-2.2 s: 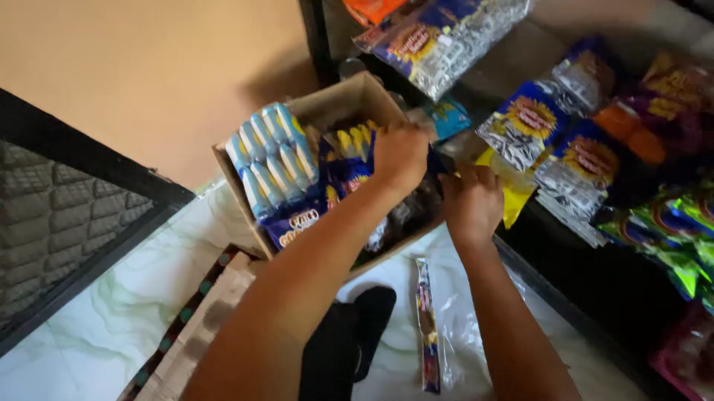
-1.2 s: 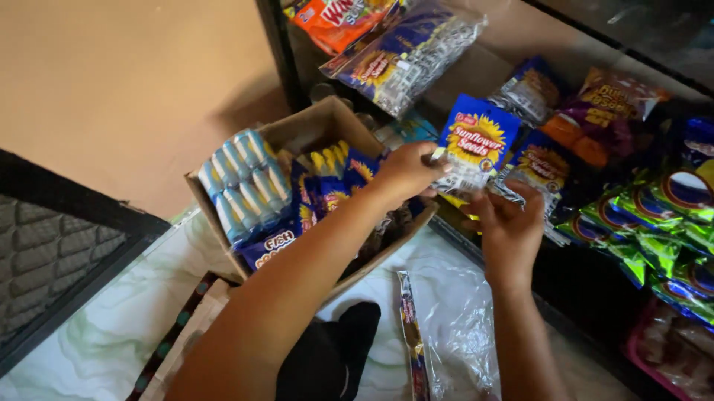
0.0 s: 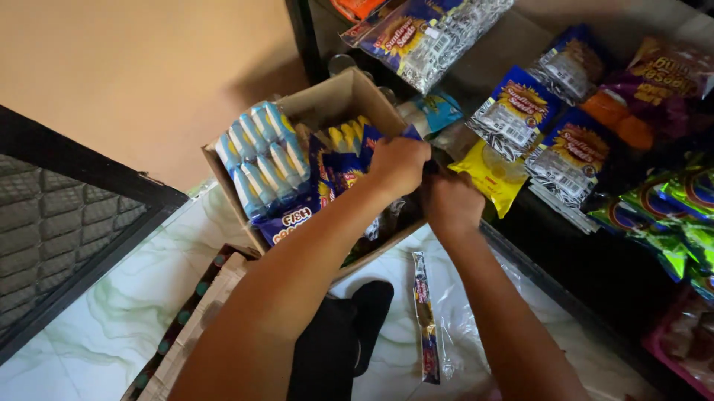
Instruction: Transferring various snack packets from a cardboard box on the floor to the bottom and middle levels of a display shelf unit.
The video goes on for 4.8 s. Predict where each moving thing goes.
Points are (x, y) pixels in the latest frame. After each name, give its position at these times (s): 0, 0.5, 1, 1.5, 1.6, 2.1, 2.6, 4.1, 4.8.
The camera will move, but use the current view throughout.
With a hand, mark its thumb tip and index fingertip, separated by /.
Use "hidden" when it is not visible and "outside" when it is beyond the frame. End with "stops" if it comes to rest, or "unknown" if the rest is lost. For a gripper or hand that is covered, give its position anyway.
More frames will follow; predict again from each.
blue sunflower seeds packet: (424, 167) (473, 161) (490, 220) (508, 251) (506, 253) (491, 233) (493, 236) (569, 197) (597, 164)
left hand: (415, 166)/(425, 160) (460, 152)/(454, 112) (499, 200)/(498, 178) (529, 183)/(509, 179) (516, 174)/(496, 178) (499, 148)/(477, 161) (516, 152)/(482, 161) (517, 196)/(503, 190) (544, 163)/(544, 164)
right hand: (420, 185)/(432, 182) (507, 177)/(510, 173) (503, 213)/(519, 188) (540, 203)/(516, 197) (546, 211)/(528, 198) (539, 226)/(519, 222) (531, 247)/(546, 229) (579, 227)/(557, 238) (586, 207)/(589, 198)

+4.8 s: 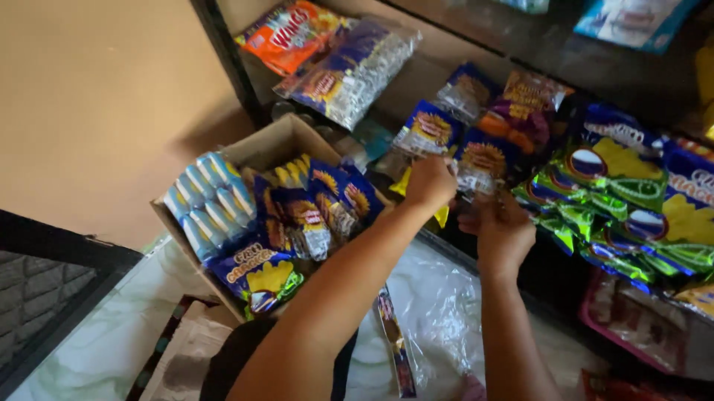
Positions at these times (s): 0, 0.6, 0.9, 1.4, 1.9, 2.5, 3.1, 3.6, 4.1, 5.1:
blue sunflower seeds packet: (483, 164) (466, 168) (466, 168) (466, 168) (466, 168) hidden hidden hidden hidden hidden
blue sunflower seeds packet: hidden hidden (339, 193) (367, 176) (467, 173) (492, 164) (493, 161) (481, 166) stops
blue sunflower seeds packet: hidden hidden hidden hidden hidden hidden hidden (356, 192) (348, 188) (387, 148)
left hand: (454, 169)/(455, 170) (424, 164)/(412, 161) (321, 170)/(321, 156) (348, 172)/(336, 133) (447, 173)/(440, 170) (474, 178)/(456, 164) (471, 165)/(449, 150) (348, 176)/(351, 167) (346, 177)/(340, 162) (371, 147)/(356, 124)
right hand: (483, 199)/(486, 191) (449, 204)/(455, 197) (345, 186)/(353, 180) (393, 168)/(399, 178) (476, 209)/(478, 207) (499, 202)/(496, 203) (488, 210)/(492, 204) (373, 188)/(377, 181) (362, 183)/(362, 176) (398, 154)/(397, 150)

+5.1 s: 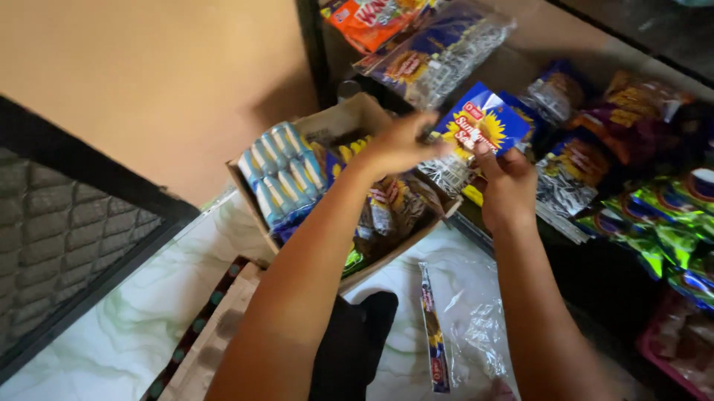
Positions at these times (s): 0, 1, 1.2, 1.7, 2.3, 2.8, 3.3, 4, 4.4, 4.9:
blue sunflower seeds packet: (472, 138) (576, 172) (575, 173) (580, 169) stops
blue sunflower seeds packet: hidden hidden hidden (414, 193) (480, 138) (513, 120) (512, 132) (528, 147) (518, 149) (518, 149)
left hand: (450, 136)/(437, 109) (564, 179)/(547, 158) (568, 176)/(543, 148) (419, 161)/(430, 148) (469, 158)/(457, 147) (476, 129)/(470, 128) (494, 123)/(483, 117) (519, 133)/(500, 123) (473, 130)/(456, 133) (397, 187)/(404, 181)
right hand: (480, 146)/(478, 142) (589, 206)/(591, 215) (584, 215)/(586, 218) (430, 206)/(431, 195) (486, 169)/(490, 154) (516, 152)/(518, 147) (514, 162)/(522, 151) (536, 202)/(559, 164) (492, 193)/(514, 160) (415, 203)/(420, 192)

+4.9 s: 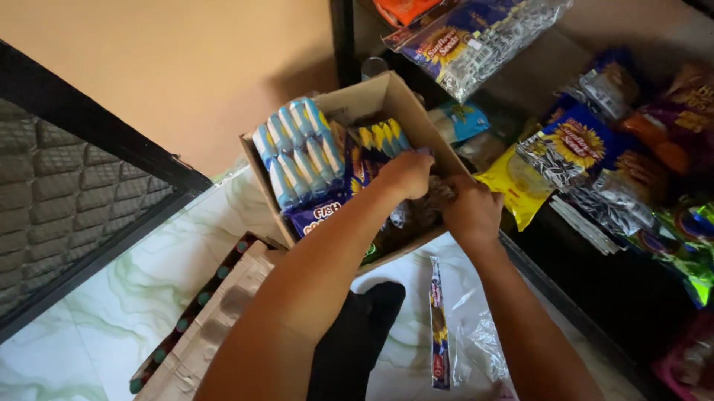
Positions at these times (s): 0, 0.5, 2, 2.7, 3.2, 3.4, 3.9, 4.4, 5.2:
blue sunflower seeds packet: (431, 189) (466, 154) (577, 134) stops
blue sunflower seeds packet: hidden hidden hidden (437, 196) (471, 156) (514, 147) (550, 211) (563, 197) (612, 174)
left hand: (422, 176)/(430, 169) (445, 162)/(437, 134) (534, 132)/(535, 121) (452, 160)/(456, 161) (462, 154)/(427, 94) (521, 180)/(514, 152) (554, 250)/(546, 231) (579, 221)/(571, 207) (632, 189)/(603, 145)
right hand: (441, 195)/(447, 183) (496, 177)/(513, 172) (560, 180)/(586, 164) (467, 191)/(481, 184) (505, 188)/(506, 179) (558, 204)/(564, 192) (584, 239)/(584, 226) (597, 259)/(610, 247) (666, 230)/(677, 234)

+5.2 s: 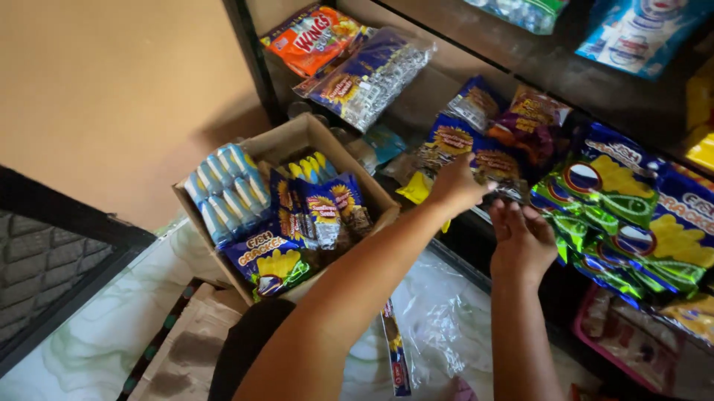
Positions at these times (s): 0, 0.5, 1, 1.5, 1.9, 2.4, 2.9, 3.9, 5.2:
blue sunflower seeds packet: hidden hidden hidden (352, 197) (349, 188) (403, 156) (447, 141) (460, 145) (446, 143)
left hand: (496, 182)/(472, 153) (482, 178)/(484, 174) (481, 169)/(477, 161) (352, 187)/(352, 185) (352, 185)/(344, 185) (389, 167)/(381, 161) (429, 145)/(429, 144) (447, 134)/(429, 136) (360, 175)/(355, 177)
right hand: (517, 209)/(526, 210) (498, 202)/(508, 190) (470, 197)/(478, 181) (359, 194)/(362, 190) (359, 190)/(364, 183) (422, 164)/(435, 154) (453, 166)/(462, 160) (462, 186)/(481, 169) (363, 190)/(364, 183)

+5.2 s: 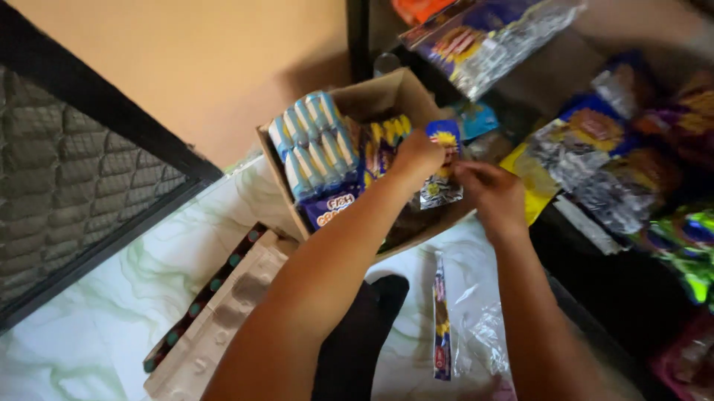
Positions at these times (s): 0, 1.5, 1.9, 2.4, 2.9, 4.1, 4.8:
blue sunflower seeds packet: (442, 163) (615, 181) stops
blue sunflower seeds packet: hidden hidden (423, 188) (434, 165) (480, 141) (577, 126) (577, 126)
left hand: (443, 157)/(435, 157) (608, 174)/(591, 142) (429, 151)/(416, 152) (446, 159)/(432, 169) (475, 156)/(480, 141) (532, 113)/(510, 109) (421, 163)/(415, 161)
right hand: (457, 178)/(458, 169) (622, 213)/(605, 218) (450, 191)/(447, 183) (427, 166)/(434, 168) (499, 168)/(508, 157) (563, 173)/(591, 159) (414, 180)/(418, 174)

